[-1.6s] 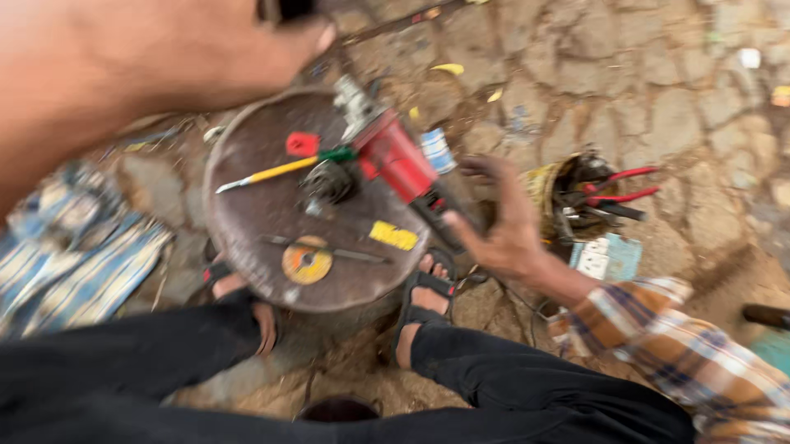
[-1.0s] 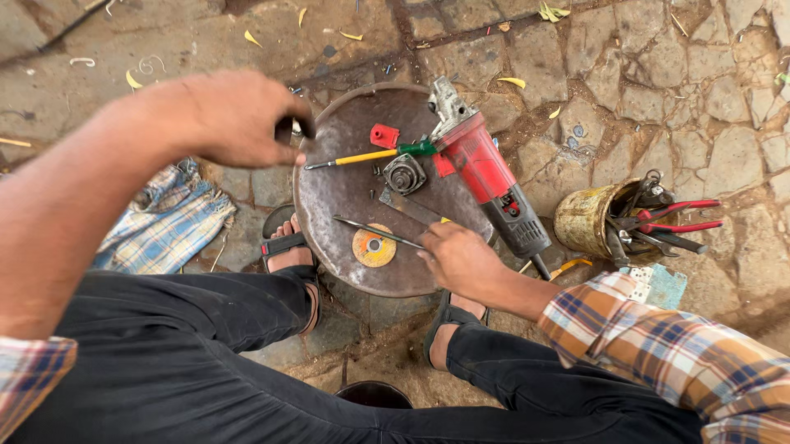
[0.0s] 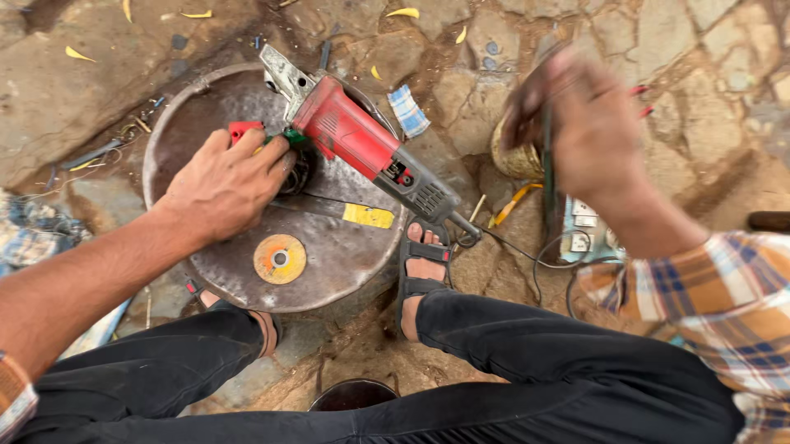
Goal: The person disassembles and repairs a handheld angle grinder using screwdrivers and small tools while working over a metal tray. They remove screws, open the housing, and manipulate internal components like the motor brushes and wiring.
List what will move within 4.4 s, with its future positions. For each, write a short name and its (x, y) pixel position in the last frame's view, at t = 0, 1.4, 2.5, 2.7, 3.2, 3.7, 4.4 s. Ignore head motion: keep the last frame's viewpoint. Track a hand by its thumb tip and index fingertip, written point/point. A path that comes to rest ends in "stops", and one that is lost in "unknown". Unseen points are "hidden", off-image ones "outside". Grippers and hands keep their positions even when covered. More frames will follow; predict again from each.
red and black angle grinder: (362, 142) (362, 142) (354, 137) (356, 134) (453, 100) (404, 149) (380, 157)
yellow screwdriver with green handle: (262, 148) (262, 148) (241, 164) (248, 158) (195, 135) (225, 130) (227, 142)
thin steel screwdriver shaft: (548, 154) (498, 149) (468, 175) hidden hidden hidden hidden
metal gear and spindle assembly: (291, 173) (243, 200) (227, 216) stops
left hand: (270, 188)/(286, 155) (200, 206)/(247, 191) (258, 180)/(238, 155) (251, 167)/(240, 155) (202, 145)/(193, 126) (255, 166)/(277, 147) (270, 141)/(271, 133)
right hand: (553, 65)/(533, 101) (489, 162)/(503, 154) (390, 226)/(427, 152) (394, 205)/(422, 158) (480, 179)/(501, 146) (436, 224)/(447, 175) (422, 229)/(433, 179)

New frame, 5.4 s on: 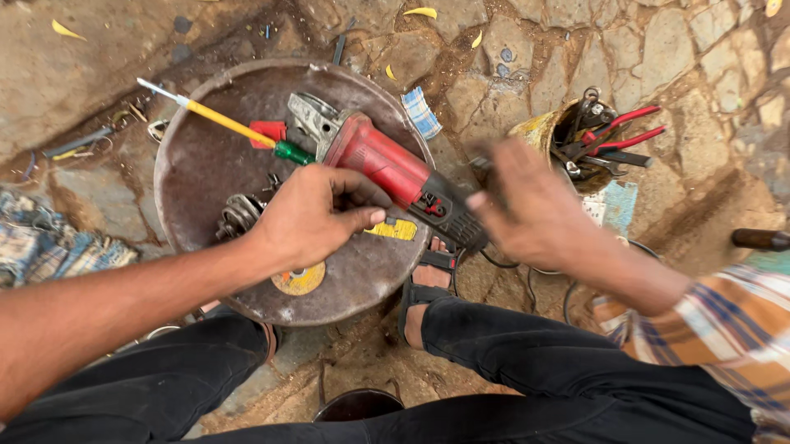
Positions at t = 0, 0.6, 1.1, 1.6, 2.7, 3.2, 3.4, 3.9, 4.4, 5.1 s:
thin steel screwdriver shaft: hidden (479, 222) (493, 214) (538, 223) (514, 254) (505, 257) (504, 257) (504, 247) stops
left hand: (378, 220)/(382, 209) (365, 216)/(371, 206) (376, 222)/(383, 212) (376, 218)/(372, 208) (381, 218)/(384, 205) (381, 219)/(383, 206) (380, 221)/(382, 206) (380, 221)/(380, 208) (387, 209)/(387, 196) (388, 203)/(388, 193)
right hand: (468, 195)/(472, 145) (496, 240)/(483, 216) (496, 227)/(490, 211) (597, 212)/(590, 210) (527, 261)/(528, 246) (506, 264)/(516, 255) (503, 259)/(511, 252) (482, 232)/(484, 217) (487, 235)/(486, 222) (499, 231)/(495, 221)

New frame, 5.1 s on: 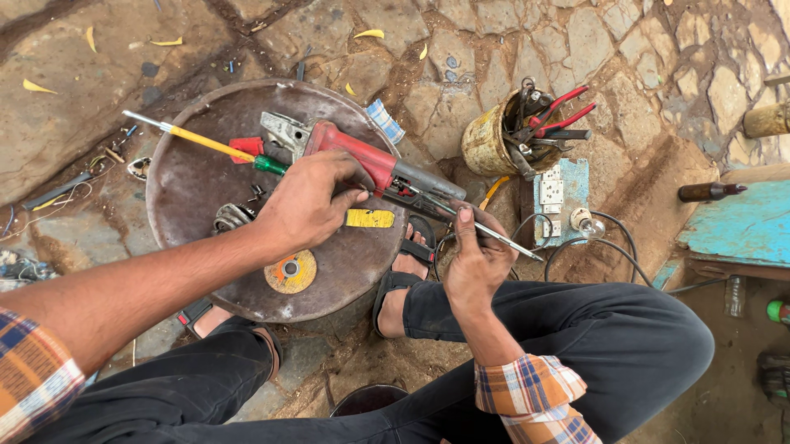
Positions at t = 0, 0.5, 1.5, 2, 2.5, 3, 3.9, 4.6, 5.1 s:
thin steel screwdriver shaft: (475, 223) (476, 240) (469, 236) (470, 229) (475, 229) (475, 225) (479, 200) (497, 200) (472, 219)
left hand: (363, 197)/(361, 188) (365, 201)/(360, 191) (364, 202)/(361, 194) (367, 203)/(363, 193) (366, 201)/(362, 192) (363, 197)/(364, 188) (362, 191)/(360, 182) (365, 186)/(367, 173) (366, 189)/(365, 178)
right hand: (465, 210)/(461, 203) (457, 223)/(458, 213) (444, 216)/(450, 207) (442, 213)/(450, 203) (454, 214)/(454, 207) (472, 213)/(466, 208) (470, 190)/(469, 186) (485, 188)/(479, 181) (447, 202)/(449, 195)

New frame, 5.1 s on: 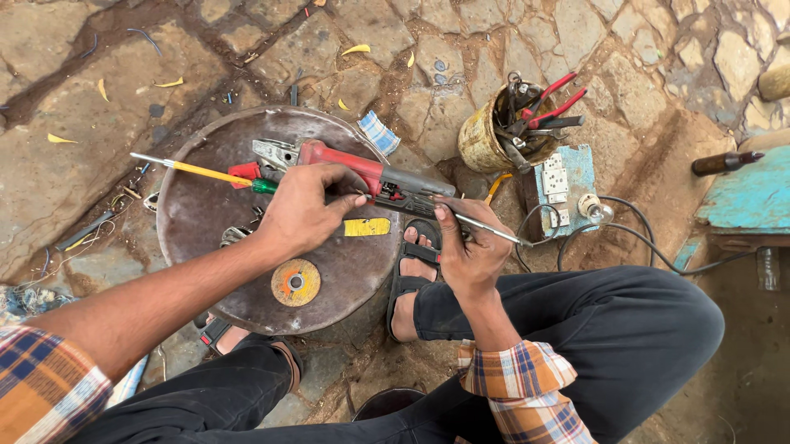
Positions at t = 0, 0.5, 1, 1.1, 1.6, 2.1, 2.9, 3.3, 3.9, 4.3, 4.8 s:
thin steel screwdriver shaft: (465, 220) (452, 234) (428, 213) (424, 214) (431, 217) (438, 212) (438, 212) (437, 211) (439, 209) (434, 207) (427, 205)
left hand: (363, 201)/(362, 190) (358, 202)/(359, 198) (360, 220)/(356, 204) (361, 221)/(356, 204) (359, 223)/(354, 210) (352, 218)/(354, 213) (359, 219)/(357, 209) (358, 220)/(356, 210) (360, 221)/(358, 208) (359, 200)/(362, 189) (364, 204)/(362, 192)
right hand: (439, 206)/(441, 198) (453, 241)/(424, 214) (456, 247)/(439, 215) (451, 252)/(432, 204) (455, 243)/(441, 211) (442, 220)/(444, 207) (441, 221)/(433, 192) (441, 224)/(432, 192) (434, 214)/(439, 181) (434, 212)/(436, 181) (428, 214)/(430, 180)

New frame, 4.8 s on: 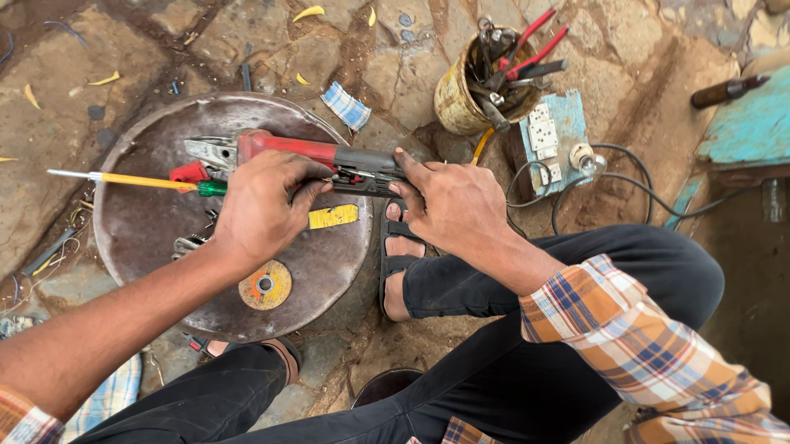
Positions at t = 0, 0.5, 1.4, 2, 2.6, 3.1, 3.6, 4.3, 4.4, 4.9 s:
thin steel screwdriver shaft: (397, 180) (394, 180) (391, 180) (387, 183) (381, 183) stops
left hand: (326, 188)/(323, 175) (311, 198)/(330, 170) (313, 200)/(315, 180) (322, 199)/(322, 174) (329, 198)/(304, 189) (318, 204)/(298, 191) (319, 208)/(315, 190) (320, 191)/(327, 181) (315, 192)/(327, 177) (303, 208)/(321, 173)
right hand: (399, 190)/(398, 152) (391, 191)/(394, 151) (387, 190)/(393, 150) (387, 190)/(393, 154) (392, 197)/(393, 156) (384, 190)/(390, 163) (388, 189)/(387, 169) (383, 188)/(386, 169) stops

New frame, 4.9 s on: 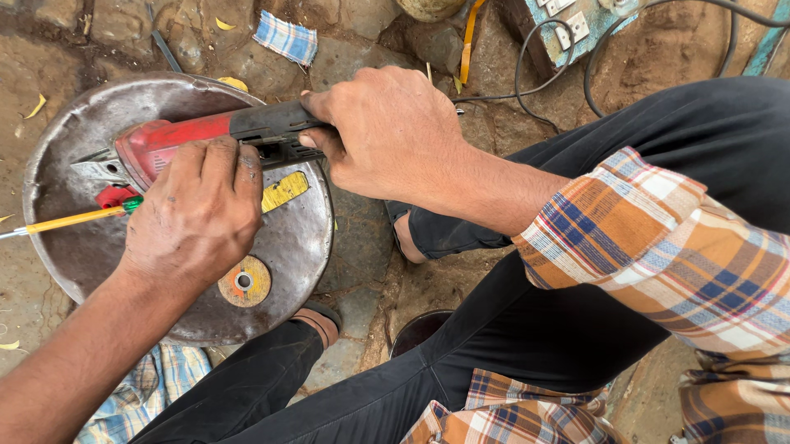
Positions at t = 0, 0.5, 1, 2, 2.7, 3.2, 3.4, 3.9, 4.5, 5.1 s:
red and black angle grinder: (200, 144) (202, 141) (200, 137) (190, 149) (193, 145) (198, 146) (196, 148) (208, 155) (273, 149) (285, 149)
thin steel screwdriver shaft: (303, 134) (304, 133) (305, 131) (303, 132) (301, 133) (305, 132) (285, 102) (142, 80) (236, 186) (252, 189)
left hand: (235, 190)/(236, 143) (230, 176)/(239, 149) (235, 162)/(228, 136) (263, 172)/(255, 148) (253, 166)/(239, 153) (241, 169)/(228, 158) (238, 170)/(225, 159) (158, 84)/(199, 126) (267, 178)/(267, 149) (274, 186)/(276, 162)
right hand: (307, 138)/(313, 114) (308, 136)/(314, 111) (316, 132)/(316, 110) (307, 145)/(308, 105) (305, 138)/(301, 110) (309, 138)/(314, 106) (293, 111)/(290, 78) (285, 134)/(267, 114) (326, 152)/(308, 141) (337, 146)/(323, 138)

